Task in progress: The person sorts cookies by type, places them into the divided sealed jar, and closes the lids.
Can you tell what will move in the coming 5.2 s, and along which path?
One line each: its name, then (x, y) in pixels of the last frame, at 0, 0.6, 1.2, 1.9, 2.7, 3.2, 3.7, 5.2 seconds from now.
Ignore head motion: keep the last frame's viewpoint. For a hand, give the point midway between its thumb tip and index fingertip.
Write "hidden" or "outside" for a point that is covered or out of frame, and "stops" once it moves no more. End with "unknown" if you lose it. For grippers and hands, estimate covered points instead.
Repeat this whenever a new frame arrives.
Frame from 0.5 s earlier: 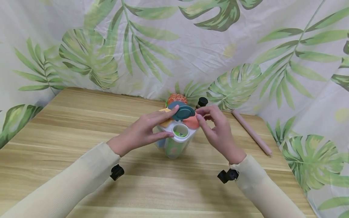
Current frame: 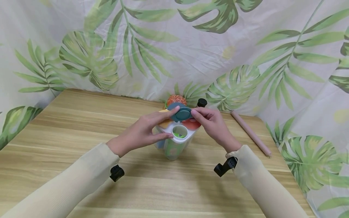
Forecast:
teal flip lid: (183, 114) (183, 115) (182, 122) (179, 131) stops
left hand: (169, 123) (167, 120) (169, 123) (168, 130) (168, 131) (167, 131) (166, 132) (165, 120)
right hand: (182, 113) (182, 114) (182, 122) (180, 135) (180, 137) (180, 137) (180, 138) (182, 127)

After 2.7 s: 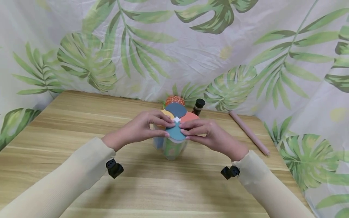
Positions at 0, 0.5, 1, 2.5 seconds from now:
left hand: (166, 131) (165, 131) (164, 132) (163, 120)
right hand: (178, 136) (178, 137) (178, 138) (180, 127)

